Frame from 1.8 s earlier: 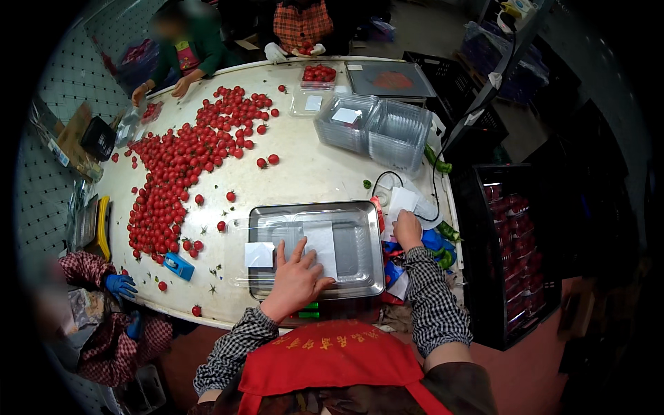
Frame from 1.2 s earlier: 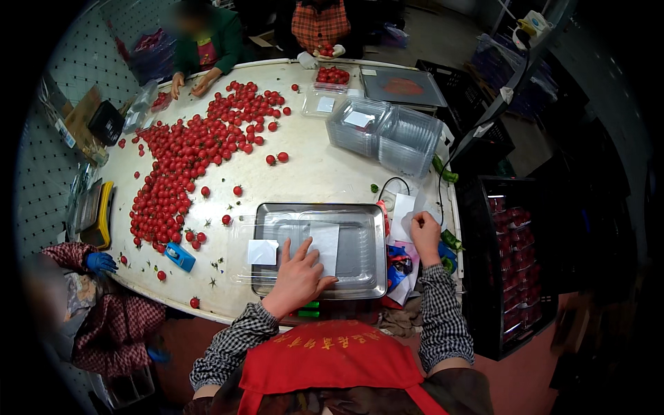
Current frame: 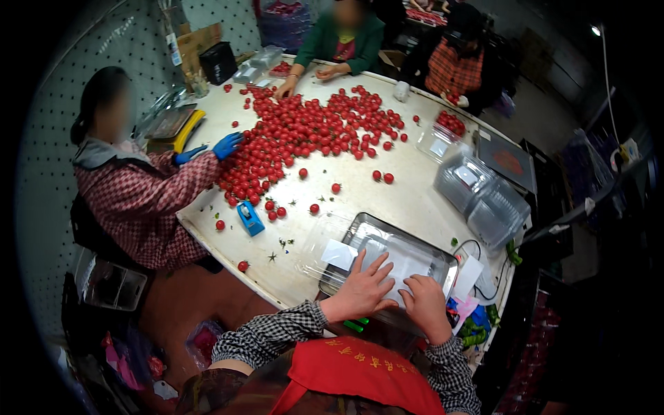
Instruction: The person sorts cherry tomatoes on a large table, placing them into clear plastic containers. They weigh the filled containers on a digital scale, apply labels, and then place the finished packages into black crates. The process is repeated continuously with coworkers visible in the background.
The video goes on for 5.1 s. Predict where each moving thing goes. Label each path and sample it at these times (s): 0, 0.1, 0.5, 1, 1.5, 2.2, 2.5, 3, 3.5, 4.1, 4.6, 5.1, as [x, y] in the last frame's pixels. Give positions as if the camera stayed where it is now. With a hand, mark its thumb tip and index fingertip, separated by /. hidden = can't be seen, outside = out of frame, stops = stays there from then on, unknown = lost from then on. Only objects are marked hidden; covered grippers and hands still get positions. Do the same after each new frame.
white paper liner sheet: [406, 274] [400, 274] [397, 288] stops
large handful of cherry tomatoes: hidden hidden hidden [287, 211] [273, 240] [272, 236] [268, 238] [261, 224] [257, 228] [260, 228] [266, 225] [260, 219]
left hand: [394, 304]/[389, 284] [388, 302]/[385, 281] [304, 250]/[301, 242] [282, 240]/[287, 243] [269, 227]/[281, 227] [267, 222]/[279, 223] [268, 225]/[274, 225] [256, 208]/[266, 206] [253, 211]/[264, 209] [256, 213]/[267, 213] [259, 208]/[274, 210] [247, 205]/[268, 200]
right hand: [402, 292]/[407, 284] [404, 284]/[408, 275] [348, 238]/[351, 232] [290, 212]/[293, 207] [281, 220]/[286, 212] [275, 204]/[277, 199] [278, 189]/[273, 183] [263, 203]/[266, 194] [274, 187]/[282, 181] [283, 177]/[289, 172] [268, 198]/[272, 195] [295, 183]/[301, 177]

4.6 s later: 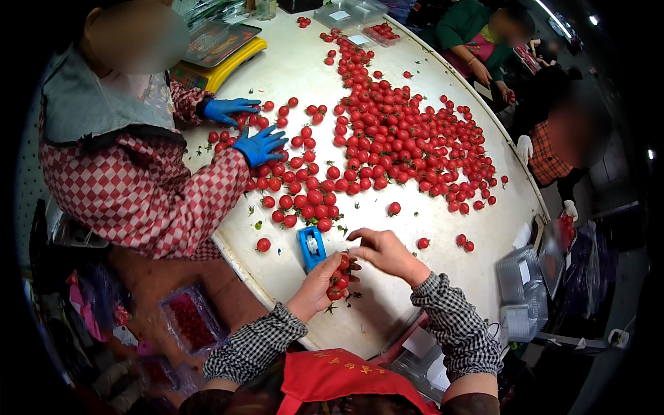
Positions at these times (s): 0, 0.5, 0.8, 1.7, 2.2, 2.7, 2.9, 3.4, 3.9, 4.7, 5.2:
large handful of cherry tomatoes: [338, 280] [334, 271] [334, 263] [336, 272] [335, 274] [333, 275] [335, 277] [393, 311] [457, 367] [456, 374] hidden
small handful of cherry tomatoes: hidden hidden hidden [395, 172] [398, 186] [367, 185] [379, 185] [515, 336] [471, 371] [465, 366] hidden
left hand: [334, 253]/[351, 258] [316, 241]/[350, 245] [308, 237]/[339, 235] [316, 244]/[348, 251] [314, 245]/[349, 252] [313, 247]/[348, 254] [311, 248]/[348, 255] [385, 270]/[417, 290] [474, 353]/[473, 358] [444, 332]/[445, 336] [394, 282]/[396, 288]
right hand: [354, 247]/[356, 239] [382, 220]/[388, 212] [370, 225]/[376, 213] [390, 170]/[391, 169] [399, 173]/[394, 177] [368, 193]/[368, 179] [369, 189]/[374, 184] [530, 324]/[518, 312] [475, 360]/[476, 354] [479, 343]/[479, 339] [426, 249]/[426, 241]

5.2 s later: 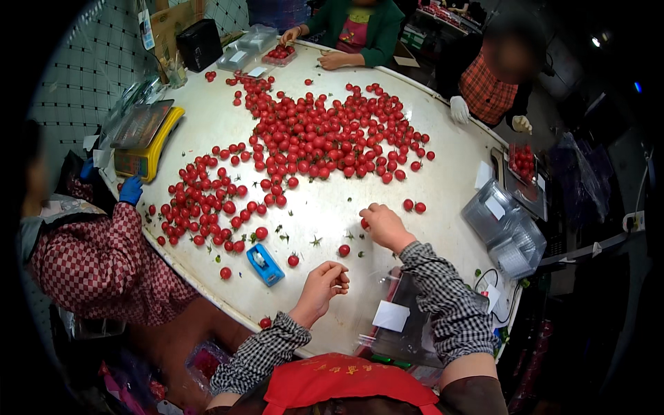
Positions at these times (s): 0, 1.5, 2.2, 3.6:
handful of cherry tomatoes: [365, 223] [345, 260] [334, 248] [338, 248]
left hand: [339, 266]/[345, 271] [348, 238]/[355, 240] [316, 228]/[339, 238] [332, 232]/[345, 231]
right hand: [369, 225]/[366, 219] [406, 207]/[410, 201] [401, 181]/[401, 173] [385, 182]/[392, 180]

